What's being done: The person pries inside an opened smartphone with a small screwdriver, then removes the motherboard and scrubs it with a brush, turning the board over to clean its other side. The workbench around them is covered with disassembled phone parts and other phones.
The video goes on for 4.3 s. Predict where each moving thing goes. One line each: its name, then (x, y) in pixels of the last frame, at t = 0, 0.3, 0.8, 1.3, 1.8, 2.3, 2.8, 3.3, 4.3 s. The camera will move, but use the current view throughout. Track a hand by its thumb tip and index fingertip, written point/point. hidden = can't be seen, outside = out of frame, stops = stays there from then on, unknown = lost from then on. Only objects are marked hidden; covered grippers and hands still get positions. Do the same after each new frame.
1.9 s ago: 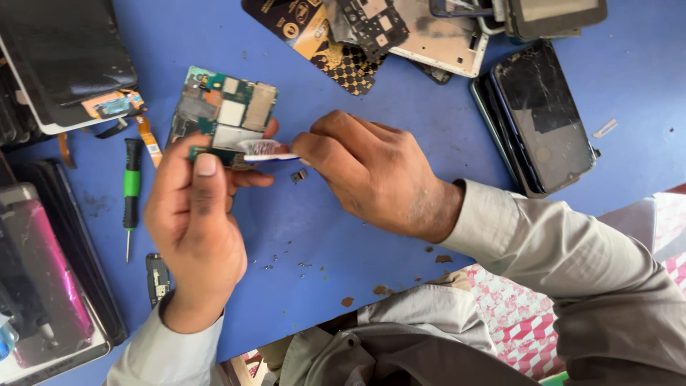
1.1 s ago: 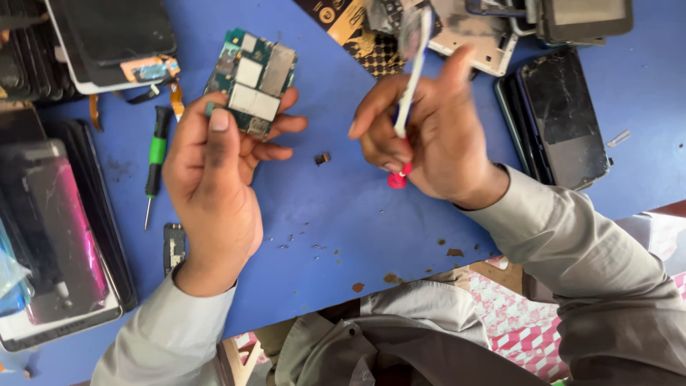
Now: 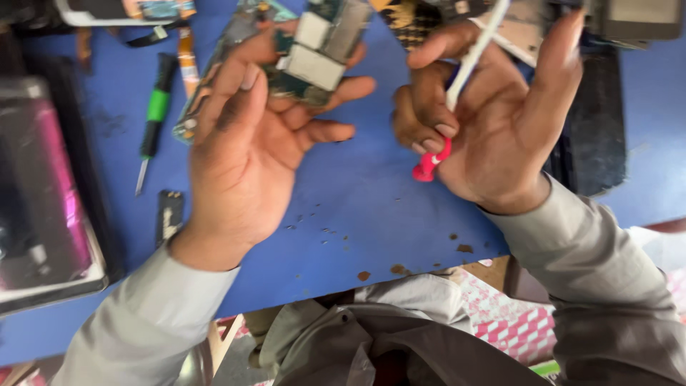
green phone motherboard: (322, 49) (329, 41) (337, 29) (350, 33) (342, 31) (336, 56) (334, 58) (330, 62) (333, 65)
blue and white toothbrush with pink end: (463, 75) (443, 79) (421, 59) (408, 57) (395, 66) (375, 75) stops
left hand: (238, 72)/(295, 31) (121, 85)/(297, 33) (136, 74)/(311, 13) (192, 83)/(328, 42) (214, 72)/(330, 36) (282, 70)/(315, 32) (295, 71)/(321, 42) stops
right hand: (606, 29)/(425, 77) (463, 80)/(406, 84) (414, 83)/(401, 98) (402, 78)/(404, 101) (392, 82)/(394, 96) (370, 89)/(374, 96) (378, 90)/(388, 105) (376, 91)/(373, 99) (379, 87)/(377, 98)

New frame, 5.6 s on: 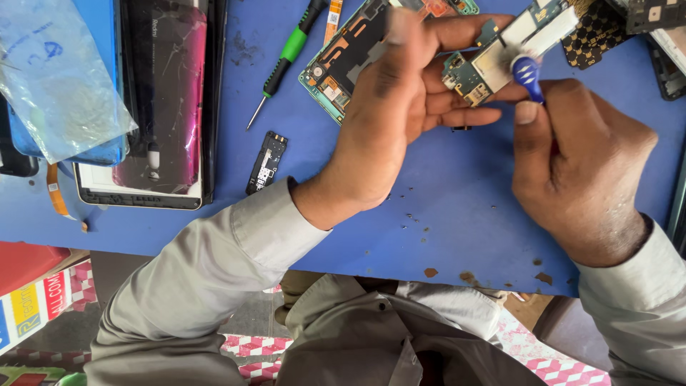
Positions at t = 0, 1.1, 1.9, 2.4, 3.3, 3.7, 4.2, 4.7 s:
green phone motherboard: (508, 51) (525, 33) (515, 34) (531, 39) (531, 53) (545, 41) (548, 50) (526, 50)
blue and white toothbrush with pink end: (532, 86) (553, 69) (520, 87) (555, 74) (507, 99) (537, 86) (562, 74) (566, 68)
left hand: (388, 37)/(482, 34) (366, 17)/(499, 27) (393, 10)/(502, 30) (460, 64)/(498, 36) (460, 60)/(499, 45) (479, 98)/(507, 44) (493, 79)/(543, 17) (479, 61)/(514, 31)
right hand: (529, 89)/(539, 112) (537, 88)/(544, 100) (521, 91)/(530, 108) (548, 87)/(553, 104) (517, 102)/(525, 108) (532, 97)/(526, 98) (543, 89)/(541, 101) (546, 87)/(541, 96)

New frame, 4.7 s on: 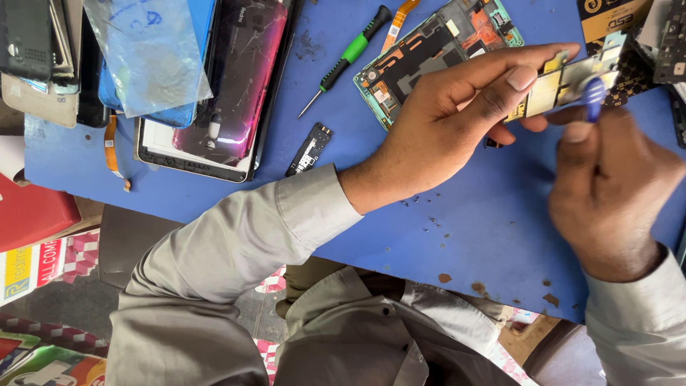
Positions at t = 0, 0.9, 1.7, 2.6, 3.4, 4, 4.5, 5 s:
green phone motherboard: (564, 81) (571, 83) (588, 101) (588, 112) (581, 99) (580, 94) (583, 84) (567, 77)
blue and white toothbrush with pink end: (593, 104) (553, 124) (587, 127) (552, 149) (569, 132) (577, 123) (574, 119) (545, 126)
left hand: (523, 85)/(554, 65) (515, 88)/(548, 68) (522, 113)/(558, 88) (523, 124)/(556, 97) (496, 87)/(545, 95) (514, 93)/(551, 87) (519, 102)/(555, 72) (529, 114)/(557, 65)
right hand: (575, 118)/(566, 127) (554, 138)/(546, 135) (580, 128)/(583, 115) (562, 151)/(564, 140) (575, 133)/(566, 134) (583, 125)/(577, 122) (583, 127)/(579, 122) (552, 137)/(558, 139)

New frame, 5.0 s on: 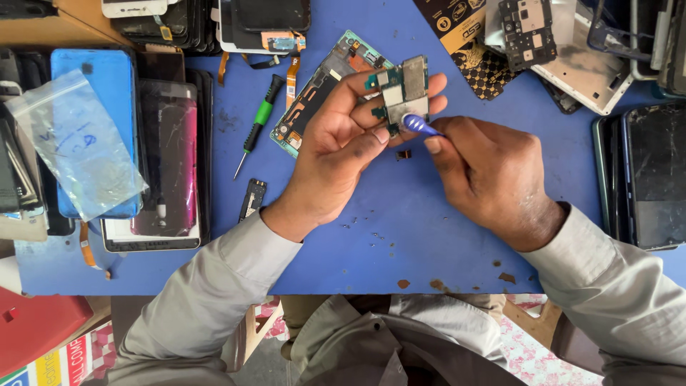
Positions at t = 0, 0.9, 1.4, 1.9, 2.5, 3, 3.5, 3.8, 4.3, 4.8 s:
green phone motherboard: (404, 94) (375, 88) (374, 87) (374, 83) (376, 88) (388, 90) (384, 90) (384, 89) (385, 91) (388, 101)
blue and white toothbrush with pink end: (426, 129) (415, 129) (438, 109) (408, 143) (441, 123) (424, 123) (421, 128) (431, 119) stops
left hand: (386, 130)/(397, 87) (357, 97)/(388, 68) (360, 99)/(388, 59) (357, 95)/(371, 42) (360, 101)/(384, 54) (371, 109)/(390, 85) (371, 105)/(374, 91) (365, 102)/(376, 87) (373, 105)/(376, 95) (383, 119)/(375, 114)
right hand: (432, 137)/(441, 136) (423, 138)/(428, 130) (441, 122)/(445, 118) (415, 150)/(425, 142) (434, 124)/(447, 113) (431, 131)/(439, 118) (425, 139)/(434, 119) (442, 133)/(448, 116) (438, 124)/(444, 109) (441, 118)/(441, 108)

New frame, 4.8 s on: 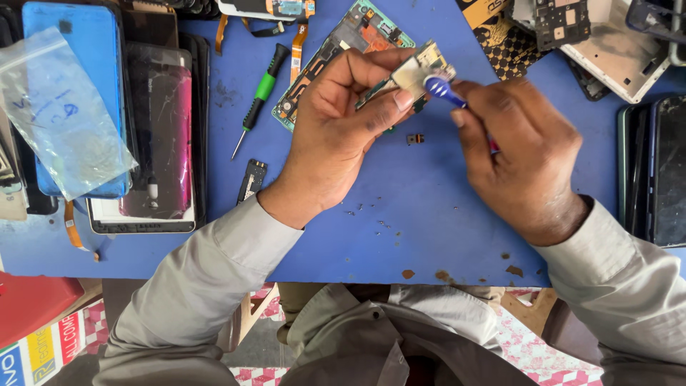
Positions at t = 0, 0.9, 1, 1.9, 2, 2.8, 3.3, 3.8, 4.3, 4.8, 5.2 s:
green phone motherboard: (407, 77) (413, 76) (408, 73) (417, 103) (422, 102) (424, 94) (423, 90) (421, 96) (409, 102) (414, 94) (417, 91)
blue and white toothbrush with pink end: (453, 98) (455, 100) (467, 86) (467, 88) (460, 97) (478, 102) (494, 78) (451, 105) (446, 99) (444, 104) (459, 92)
left hand: (400, 98)/(392, 92) (403, 96)/(390, 82) (399, 96)/(385, 84) (403, 113)/(385, 123) (406, 116)/(385, 125) (403, 111)/(385, 125) (402, 108)/(386, 114) (403, 106)/(390, 116) (393, 114)/(377, 111) (396, 103)/(388, 102) (404, 98)/(394, 96)
right hand: (464, 99)/(466, 88) (475, 98)/(479, 86) (479, 96)/(481, 78) (474, 95)/(476, 78) (470, 106)/(471, 86) (485, 99)/(491, 91) (496, 92)/(503, 79) (458, 112)/(466, 97) (457, 117)/(466, 96) (454, 117)/(461, 100) (467, 105)/(477, 94)

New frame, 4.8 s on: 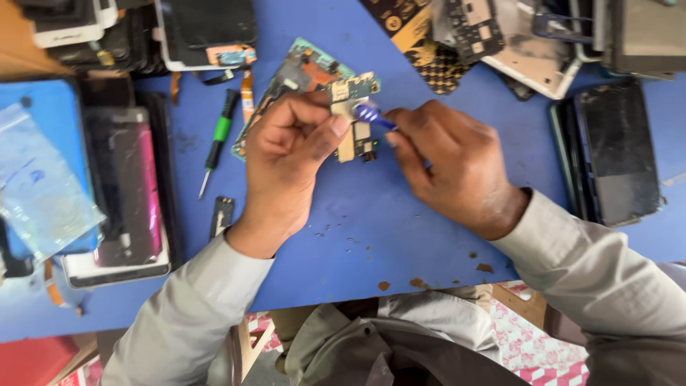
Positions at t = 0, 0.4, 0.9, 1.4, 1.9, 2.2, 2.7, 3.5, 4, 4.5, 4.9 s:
green phone motherboard: (354, 116) (356, 113) (369, 111) (372, 105) (370, 103) (371, 99) (366, 105) (367, 112) stops
blue and white toothbrush with pink end: (382, 121) (394, 108) (401, 110) (404, 109) (409, 101) (402, 110) (406, 102) (416, 94) (398, 112) (417, 94) (397, 113)
left hand: (338, 126)/(332, 126) (345, 121)/(336, 120) (358, 129)/(346, 130) (362, 123)/(356, 120) (358, 120)/(355, 117) (361, 120)/(355, 118) (352, 123)/(341, 120) (352, 123)/(344, 121) (358, 125)/(345, 126) (356, 126)/(345, 123) (354, 125)/(344, 119)
right hand: (394, 132)/(394, 116) (404, 119)/(410, 108) (401, 118)/(407, 111) (408, 113)/(413, 112) (416, 111)/(424, 108) (410, 116)/(418, 113) (406, 113)/(414, 112) (411, 114)/(419, 110) (407, 123)/(418, 123) (415, 106)/(424, 105) (401, 119)/(410, 116)

